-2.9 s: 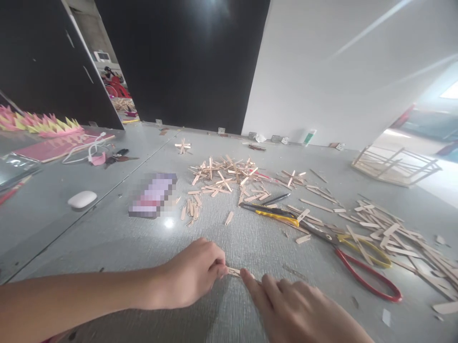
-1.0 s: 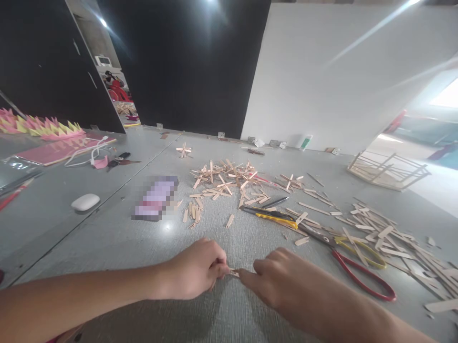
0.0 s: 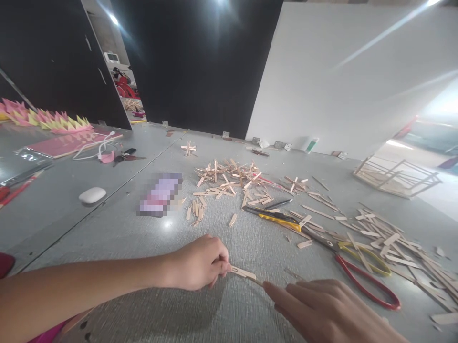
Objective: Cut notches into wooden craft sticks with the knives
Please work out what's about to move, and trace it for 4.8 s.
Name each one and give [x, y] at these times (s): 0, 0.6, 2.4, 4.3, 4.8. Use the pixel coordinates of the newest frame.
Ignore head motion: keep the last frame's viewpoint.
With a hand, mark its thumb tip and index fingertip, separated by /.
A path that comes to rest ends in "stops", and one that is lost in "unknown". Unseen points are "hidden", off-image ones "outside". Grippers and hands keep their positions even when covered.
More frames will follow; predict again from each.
notched wooden craft stick: [238, 271] [238, 273] [235, 269] [254, 267] [251, 252]
slim pointed craft knife: [260, 284] hidden hidden hidden [266, 248]
left hand: [228, 271]/[218, 282] [228, 271]/[216, 283] [229, 267]/[216, 279] [260, 261]/[253, 267] [253, 251]/[246, 262]
right hand: [290, 302]/[264, 286] [279, 295]/[255, 285] [268, 277]/[273, 298] unknown

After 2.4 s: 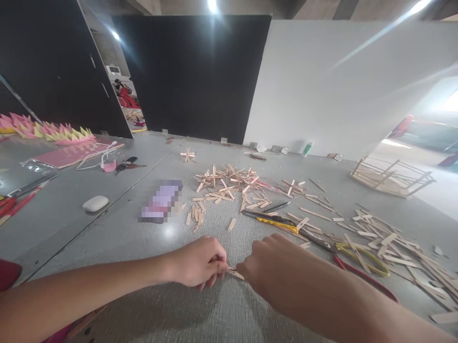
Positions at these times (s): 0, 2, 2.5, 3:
notched wooden craft stick: [234, 272] [248, 266] [245, 252] [231, 220]
slim pointed craft knife: hidden hidden [261, 249] [275, 277]
left hand: [228, 270]/[216, 283] [251, 259]/[248, 267] [246, 250]/[242, 262] [225, 217]/[224, 233]

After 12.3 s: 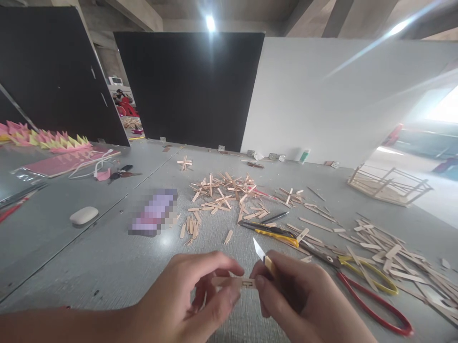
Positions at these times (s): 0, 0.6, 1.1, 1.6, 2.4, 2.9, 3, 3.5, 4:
notched wooden craft stick: [245, 283] [232, 294] [218, 309] [225, 307] [238, 302] [241, 301] [241, 301] [240, 302] [235, 295]
slim pointed craft knife: hidden [258, 254] [266, 258] stops
yellow and black utility knife: [272, 232] [272, 232] [282, 218] [284, 238] [290, 299] [283, 309] [283, 308] [283, 310] [289, 292]
left hand: [236, 284]/[243, 285] [223, 301]/[224, 300] [212, 302]/[212, 305] [222, 321]/[244, 299] outside/[245, 276] outside/[249, 276] outside/[249, 275] [238, 336]/[249, 278] [225, 285]/[224, 295]

